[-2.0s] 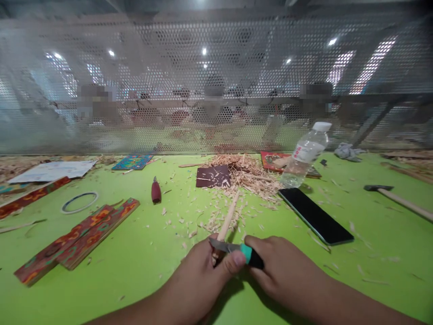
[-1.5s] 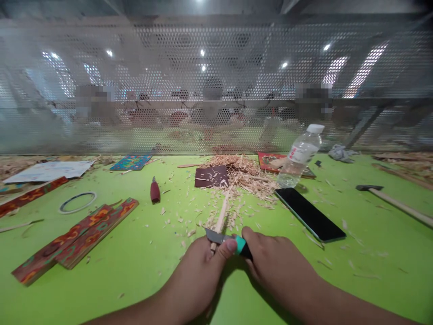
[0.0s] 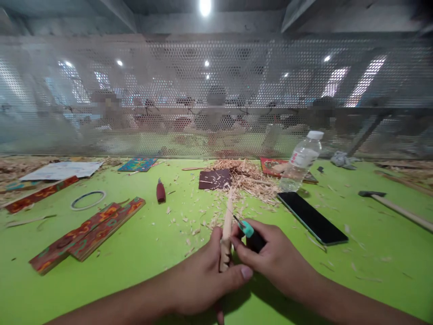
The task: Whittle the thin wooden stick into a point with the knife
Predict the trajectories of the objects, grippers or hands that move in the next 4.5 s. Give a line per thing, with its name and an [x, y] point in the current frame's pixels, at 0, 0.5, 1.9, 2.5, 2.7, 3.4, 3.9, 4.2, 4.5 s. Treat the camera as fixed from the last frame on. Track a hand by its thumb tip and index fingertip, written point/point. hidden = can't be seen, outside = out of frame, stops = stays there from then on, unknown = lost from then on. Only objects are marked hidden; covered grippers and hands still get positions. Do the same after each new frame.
thin tapered wooden stick: [227, 227] [223, 223] [231, 224] [227, 230] [238, 232] [223, 202] [221, 211] [220, 212] [227, 211]
black and teal utility knife: [249, 232] [255, 218] [275, 211] [278, 211] [275, 212] [276, 211] [269, 222] [268, 222] [280, 208]
left hand: [253, 268]/[239, 233] [248, 259]/[242, 252] [232, 266]/[242, 267] [246, 277]/[235, 287] [247, 280]/[226, 283] [204, 193]/[207, 201] [210, 200]/[210, 204] [208, 201]/[208, 207] [218, 212]/[214, 215]
right hand: [232, 241]/[233, 245] [235, 231]/[237, 231] [251, 202]/[260, 219] [257, 197]/[251, 193] [252, 202]/[248, 201] [249, 205]/[253, 212] [242, 223]/[248, 229] [241, 221]/[248, 226] [253, 198]/[257, 207]

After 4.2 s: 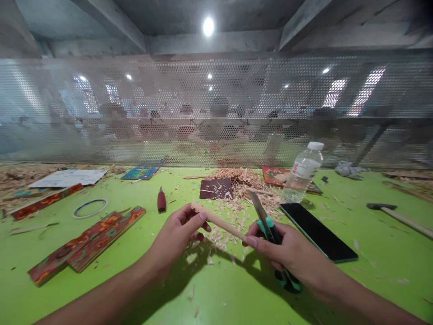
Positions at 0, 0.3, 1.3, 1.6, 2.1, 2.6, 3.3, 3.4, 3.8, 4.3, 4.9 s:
thin tapered wooden stick: [220, 223] [228, 223] [223, 230] [219, 231] [223, 232] [225, 233] [225, 233] [225, 234] [227, 236] [229, 239] [224, 233]
black and teal utility knife: [270, 236] [282, 220] [280, 219] [256, 241] [252, 261] [252, 261] [251, 260] [252, 262] [251, 263] [250, 267] [248, 258]
left hand: [208, 211]/[208, 217] [218, 224]/[215, 226] [233, 255]/[220, 264] [239, 261]/[219, 265] [248, 278]/[229, 277] [248, 270]/[229, 279] [246, 263]/[229, 279] [244, 257]/[224, 278] [244, 254]/[225, 279] [245, 260]/[238, 283] [249, 267]/[235, 280]
right hand: [242, 234]/[249, 239] [254, 210]/[259, 218] [258, 215]/[263, 231] [246, 247]/[252, 255] [243, 268]/[256, 286] [242, 266]/[256, 285] [240, 264]/[249, 277] [241, 266]/[248, 277] [243, 272]/[244, 285] [235, 274]/[256, 302] [242, 262]/[250, 283]

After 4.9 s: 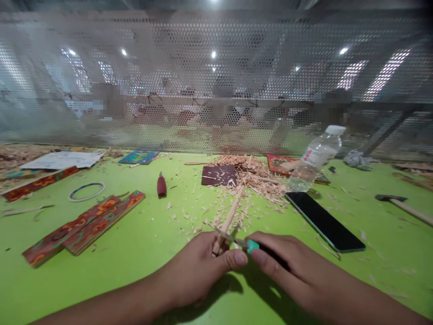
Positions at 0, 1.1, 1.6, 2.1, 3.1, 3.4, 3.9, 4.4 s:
thin tapered wooden stick: [228, 220] [226, 218] [224, 218] [229, 219] [239, 232] [241, 232] [239, 230] [234, 223]
black and teal utility knife: [252, 246] [248, 248] [260, 236] [262, 229] [263, 235] [264, 236] [268, 230] [261, 235]
left hand: [257, 258]/[238, 267] [249, 246]/[238, 271] [241, 240]/[238, 240] [249, 252]/[236, 244] [277, 290]/[256, 266] [278, 291]/[258, 275] [263, 274]/[248, 268] [259, 261]/[237, 264]
right hand: [247, 251]/[253, 270] [243, 259]/[248, 261] [251, 240]/[256, 261] [248, 231]/[253, 247] [243, 248]/[246, 258] [245, 254]/[249, 261] [249, 241]/[250, 247] [250, 239]/[262, 258]

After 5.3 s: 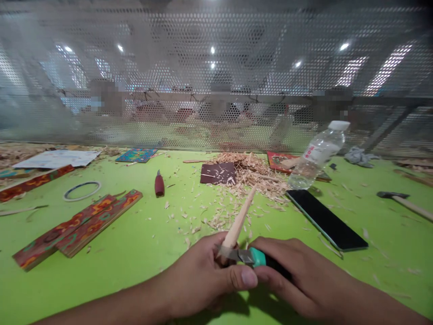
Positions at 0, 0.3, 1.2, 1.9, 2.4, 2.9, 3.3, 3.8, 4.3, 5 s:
black and teal utility knife: [256, 257] [256, 257] [250, 255] [255, 260] [255, 256] [258, 259] [253, 267] [258, 277] [267, 248] [258, 258]
left hand: [268, 279]/[243, 265] [265, 275]/[241, 265] [259, 254]/[236, 279] [265, 276]/[240, 277] [262, 268]/[237, 276] [257, 254]/[236, 269] [253, 249]/[234, 283] [258, 261]/[244, 281] [269, 278]/[245, 264] [269, 272]/[248, 284]
right hand: [250, 272]/[260, 279] [248, 271]/[258, 275] [245, 269]/[252, 270] [247, 273]/[253, 275] [247, 269]/[257, 276] [249, 264]/[246, 280] [252, 260]/[262, 304] [243, 246]/[262, 313] [261, 246]/[264, 273] [245, 272]/[261, 289]

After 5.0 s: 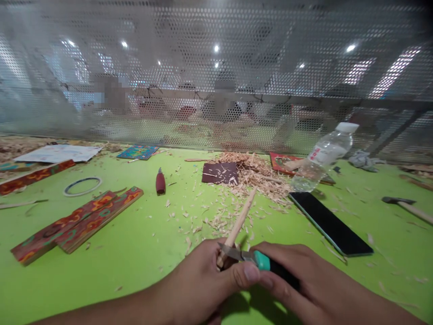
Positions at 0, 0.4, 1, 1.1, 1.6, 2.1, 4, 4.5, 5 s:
thin tapered wooden stick: [237, 227] [237, 229] [240, 231] [240, 231] [245, 235] [242, 233] [233, 226] [234, 232] [228, 227]
black and teal utility knife: [260, 261] [262, 263] [257, 275] [258, 276] [259, 275] [262, 270] hidden [267, 250] [263, 244]
left hand: [273, 277]/[251, 287] [261, 258]/[242, 284] [255, 257]/[240, 290] [256, 257]/[243, 290] [277, 273]/[278, 320] [283, 283]/[267, 291] [267, 270]/[249, 284] [267, 280]/[243, 266] [259, 268]/[241, 261]
right hand: [247, 275]/[263, 292] [249, 266]/[245, 277] [254, 264]/[260, 309] [255, 263]/[268, 315] [257, 258]/[271, 317] [249, 275]/[246, 295] unknown

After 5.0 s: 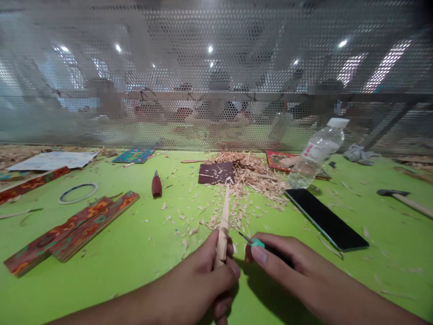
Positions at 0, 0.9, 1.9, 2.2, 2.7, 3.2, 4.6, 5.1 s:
thin tapered wooden stick: [223, 227] [235, 230] [235, 232] [233, 232] [232, 237] [237, 239] [230, 233] [232, 236]
black and teal utility knife: [258, 244] [256, 258] [257, 267] [252, 267] [253, 272] [260, 281] hidden [257, 268]
left hand: [254, 268]/[237, 261] [246, 257]/[235, 239] [268, 284]/[251, 274] [274, 284]/[258, 287] [275, 283]/[242, 296] [278, 284]/[252, 298] [270, 288]/[249, 278] [250, 256]/[237, 284]
right hand: [244, 247]/[251, 274] [248, 259]/[250, 285] [252, 279]/[259, 298] [247, 281]/[243, 288] [248, 286]/[248, 282] [248, 292]/[235, 288] unknown

